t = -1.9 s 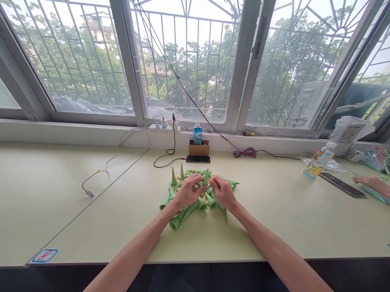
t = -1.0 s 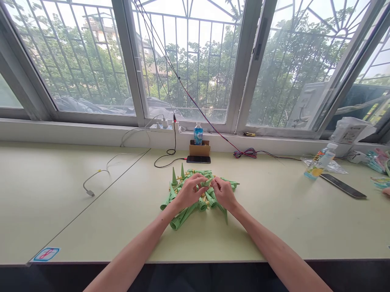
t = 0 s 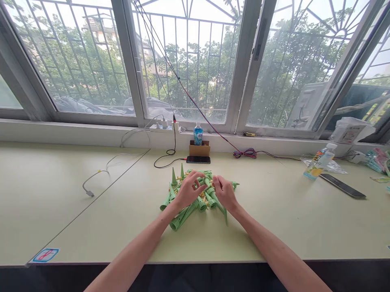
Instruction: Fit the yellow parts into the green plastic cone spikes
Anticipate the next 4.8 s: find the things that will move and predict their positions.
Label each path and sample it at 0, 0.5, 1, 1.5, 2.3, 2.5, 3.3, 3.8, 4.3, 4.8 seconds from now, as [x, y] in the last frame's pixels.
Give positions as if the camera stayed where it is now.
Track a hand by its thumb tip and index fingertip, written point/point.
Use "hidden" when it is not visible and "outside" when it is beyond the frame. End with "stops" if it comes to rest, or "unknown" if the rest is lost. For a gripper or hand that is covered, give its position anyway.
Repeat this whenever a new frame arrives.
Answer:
left hand: [208, 184]/[207, 179] [206, 179]/[202, 194] [208, 185]/[201, 191] [210, 188]/[211, 183] [203, 177]/[201, 188] [202, 175]/[202, 191] [209, 187]/[207, 187] [209, 187]/[211, 184] [205, 179]/[203, 192] [208, 183]/[204, 188]

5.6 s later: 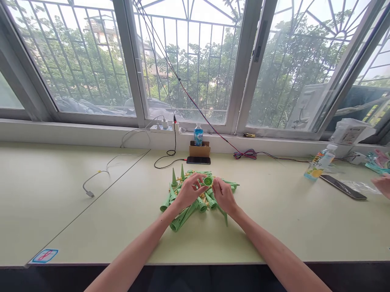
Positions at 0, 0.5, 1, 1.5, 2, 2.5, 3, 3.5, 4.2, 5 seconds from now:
left hand: [208, 186]/[207, 181] [203, 177]/[201, 188] [205, 180]/[202, 191] [208, 186]/[210, 182] [209, 188]/[213, 181] [205, 179]/[204, 193] [207, 183]/[204, 188] [210, 189]/[210, 180] [209, 186]/[204, 191] [202, 176]/[204, 189]

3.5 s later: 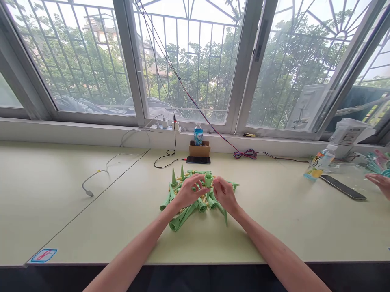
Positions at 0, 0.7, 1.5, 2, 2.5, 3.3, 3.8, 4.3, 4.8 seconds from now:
left hand: [209, 189]/[209, 179] [209, 186]/[204, 190] [202, 176]/[204, 189] [205, 181]/[209, 180] [207, 184]/[210, 175] [208, 187]/[213, 181] [206, 180]/[206, 188] [206, 179]/[205, 194] [207, 183]/[200, 190]
right hand: [215, 180]/[217, 190] [213, 181]/[212, 188] [210, 183]/[210, 189] [212, 183]/[211, 188] [213, 182]/[213, 188] [214, 179]/[216, 190] [214, 179]/[216, 188] [211, 183]/[210, 190] [211, 184]/[208, 186]

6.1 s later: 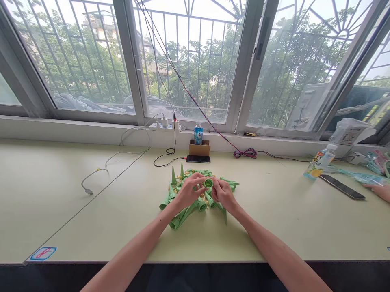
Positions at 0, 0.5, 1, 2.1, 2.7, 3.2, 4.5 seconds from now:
left hand: [208, 188]/[213, 181] [206, 181]/[203, 187] [206, 179]/[203, 190] [209, 185]/[209, 187] [204, 178]/[204, 191] [208, 183]/[205, 185] [203, 176]/[204, 193]

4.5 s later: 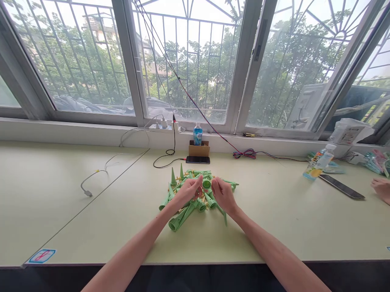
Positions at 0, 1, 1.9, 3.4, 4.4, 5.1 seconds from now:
left hand: [203, 177]/[204, 194] [210, 189]/[211, 187] [206, 179]/[201, 193] [207, 187]/[209, 181] [209, 186]/[204, 191] [205, 180]/[207, 180]

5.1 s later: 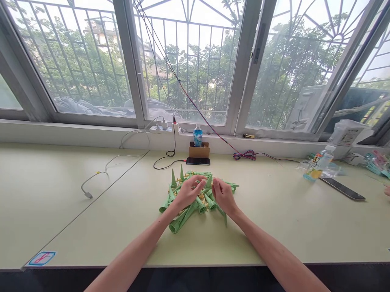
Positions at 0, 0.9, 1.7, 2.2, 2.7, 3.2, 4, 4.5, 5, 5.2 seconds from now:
green cone spike: [209, 182] [208, 189] [207, 183] [205, 185] [206, 185] [207, 180] [209, 182] [207, 186] [208, 191] [209, 191]
left hand: [205, 181]/[207, 182] [208, 185]/[202, 190] [209, 188]/[209, 181] [203, 176]/[205, 197] [206, 182]/[202, 195] [210, 189]/[207, 193] [204, 179]/[203, 193] [207, 181]/[205, 195] [207, 184]/[204, 191] [209, 188]/[205, 189]

